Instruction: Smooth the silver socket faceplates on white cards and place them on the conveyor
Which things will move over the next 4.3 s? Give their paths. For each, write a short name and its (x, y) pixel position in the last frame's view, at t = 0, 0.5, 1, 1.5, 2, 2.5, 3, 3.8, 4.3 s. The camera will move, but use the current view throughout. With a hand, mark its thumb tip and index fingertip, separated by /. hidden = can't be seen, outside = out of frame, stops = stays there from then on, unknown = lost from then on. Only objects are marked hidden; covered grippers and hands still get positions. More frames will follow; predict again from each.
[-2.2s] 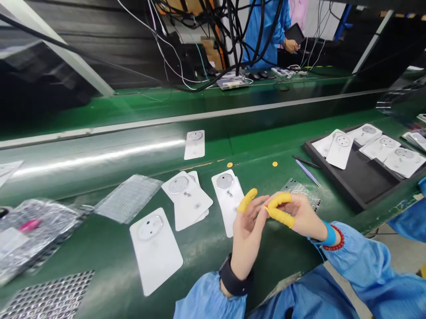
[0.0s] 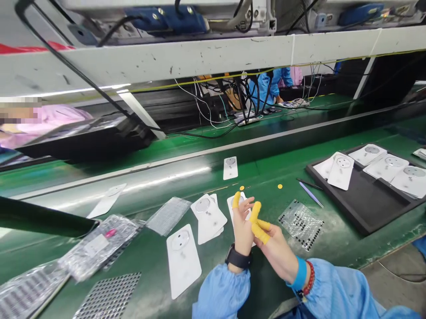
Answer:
white card with silver faceplate: (230, 167) (236, 161) (239, 164) (251, 182) (280, 225) (276, 224) (271, 223) (266, 219) (259, 210)
clear sheet of black dot stickers: (301, 224) (301, 224) (301, 224) (299, 215) (297, 222) (291, 224) (289, 223) (290, 204) (290, 204)
left hand: (257, 205)/(245, 195) (247, 165)/(243, 163) (244, 157)/(240, 156) unknown
right hand: (253, 225)/(247, 222) (271, 210)/(268, 203) (276, 210)/(271, 205) (300, 229)/(294, 225) (301, 235)/(291, 227) (284, 232)/(280, 231) (281, 238)/(281, 248) (284, 214)/(280, 213) (274, 217)/(267, 213)

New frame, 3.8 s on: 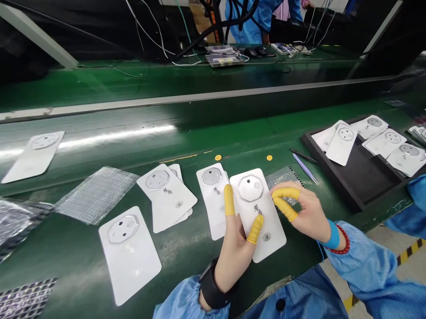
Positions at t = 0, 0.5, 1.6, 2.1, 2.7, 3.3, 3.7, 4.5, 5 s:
left hand: (261, 217)/(226, 190) (265, 217)/(262, 200) (261, 219)/(257, 205) (260, 222)/(256, 205) (258, 216)/(258, 198) (269, 224)/(263, 209) (265, 220)/(263, 206) (267, 231)/(263, 221) (272, 230)/(266, 212)
right hand: (279, 198)/(274, 198) (265, 203)/(257, 199) (273, 216)/(263, 208) (275, 219)/(260, 207) (272, 219)/(258, 203) (271, 221)/(256, 204) (273, 213)/(263, 201) (270, 211)/(259, 204) (271, 207)/(264, 204)

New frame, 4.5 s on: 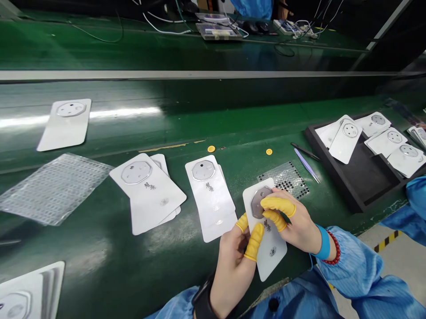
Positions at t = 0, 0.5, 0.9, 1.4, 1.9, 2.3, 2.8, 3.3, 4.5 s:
white card with silver faceplate: (265, 228) (264, 224) (266, 231) (267, 231) (270, 233) (269, 230) (268, 230) (268, 232) (271, 237)
left hand: (267, 235)/(263, 223) (273, 235)/(267, 215) (272, 230)/(269, 214) (272, 230)/(270, 214) (271, 228)/(272, 217) (268, 226)/(268, 215) (272, 230)/(267, 213) (271, 227)/(269, 214) (263, 238)/(262, 221)
right hand: (271, 213)/(260, 207) (273, 210)/(266, 207) (274, 211)/(265, 211) (272, 208)/(268, 203) (274, 200)/(272, 195) (284, 214)/(276, 206) (279, 223)/(269, 216) (280, 224)/(268, 215) (278, 231)/(267, 219)

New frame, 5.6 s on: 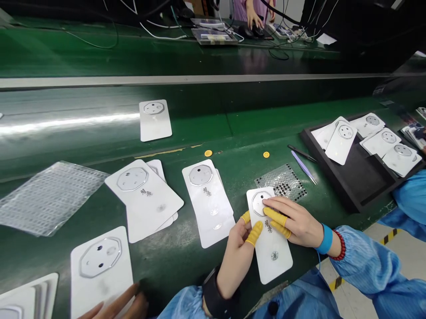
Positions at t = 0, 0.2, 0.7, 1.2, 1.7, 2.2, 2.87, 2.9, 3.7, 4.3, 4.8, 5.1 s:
white card with silver faceplate: (270, 233) (270, 232) (270, 232) (270, 232) (270, 233) (259, 227) (257, 218) (259, 218) (260, 218) (255, 231) (261, 239) (261, 240)
clear sheet of black dot stickers: (282, 185) (282, 185) (282, 185) (282, 185) (282, 185) (282, 188) (280, 195) (278, 196) (274, 198) (279, 199) (278, 189) (278, 189)
left hand: (268, 222)/(263, 215) (268, 223)/(261, 215) (265, 226)/(260, 213) (269, 222)/(262, 216) (265, 222)/(260, 215) (253, 216)/(247, 206) (260, 208)/(263, 212) (262, 208)/(263, 211) (256, 209)/(254, 220) (259, 219)/(255, 212) (270, 241)/(254, 211) (273, 244)/(259, 216)
right hand: (274, 225)/(264, 214) (273, 223)/(263, 212) (274, 224)/(261, 211) (275, 220)/(263, 211) (282, 206)/(277, 202) (285, 182)/(287, 180) (289, 214)/(279, 207) (287, 217)/(278, 209) (265, 222)/(257, 224) (273, 195)/(270, 197) (272, 212)/(266, 214) (270, 220)/(261, 220)

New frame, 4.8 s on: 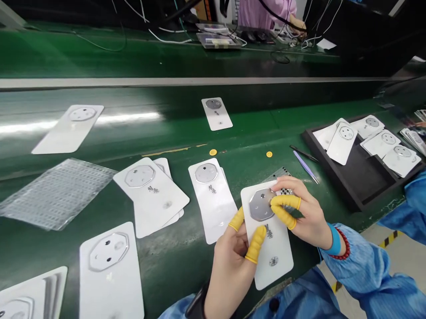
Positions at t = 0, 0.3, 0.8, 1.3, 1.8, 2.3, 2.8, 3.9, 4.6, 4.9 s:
white card with silver faceplate: (267, 233) (266, 234) (271, 241) (270, 244) (268, 241) (267, 241) (239, 227) (269, 225) (252, 217) (266, 233)
clear sheet of black dot stickers: (281, 185) (281, 185) (281, 185) (281, 185) (281, 185) (281, 185) (282, 187) (276, 214) (278, 196) (277, 193)
left hand: (276, 235)/(259, 207) (278, 239)/(264, 211) (280, 236)/(267, 210) (281, 242)/(264, 213) (278, 242)/(261, 212) (276, 241)/(258, 211) (237, 217)/(237, 207) (270, 217)/(271, 213) (255, 208)/(247, 197) (263, 226)/(241, 194)
right hand: (277, 208)/(272, 209) (275, 215)/(266, 216) (279, 225)/(266, 214) (276, 228)/(261, 219) (276, 239)/(263, 220) (273, 238)/(262, 216) (280, 210)/(274, 204) (274, 214)/(268, 213) (285, 203)/(277, 200) (289, 194)/(285, 193)

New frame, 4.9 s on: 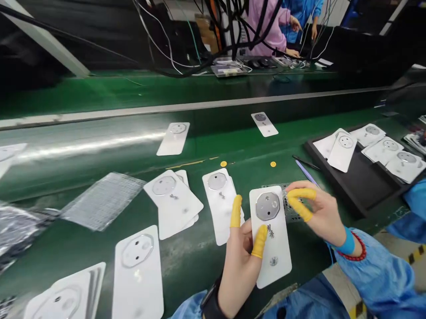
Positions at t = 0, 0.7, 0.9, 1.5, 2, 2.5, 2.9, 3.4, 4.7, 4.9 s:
white card with silver faceplate: (270, 235) (275, 245) (275, 245) (281, 252) (279, 252) (281, 248) (277, 247) (275, 251) (275, 254) (278, 251)
left hand: (267, 228)/(247, 200) (282, 244)/(276, 221) (280, 241)/(275, 225) (284, 241)/(280, 228) (285, 243)/(277, 221) (283, 235)/(275, 219) (281, 233)/(275, 223) (285, 247)/(283, 233) (277, 250)/(276, 241) (282, 239)/(275, 220)
right hand: (290, 199)/(286, 197) (280, 217)/(264, 213) (281, 224)/(265, 215) (285, 233)/(272, 216) (282, 236)/(268, 219) (282, 233)/(268, 218) (276, 237)/(263, 222) (285, 243)/(271, 224) (281, 245)/(263, 231) (278, 231)/(265, 218)

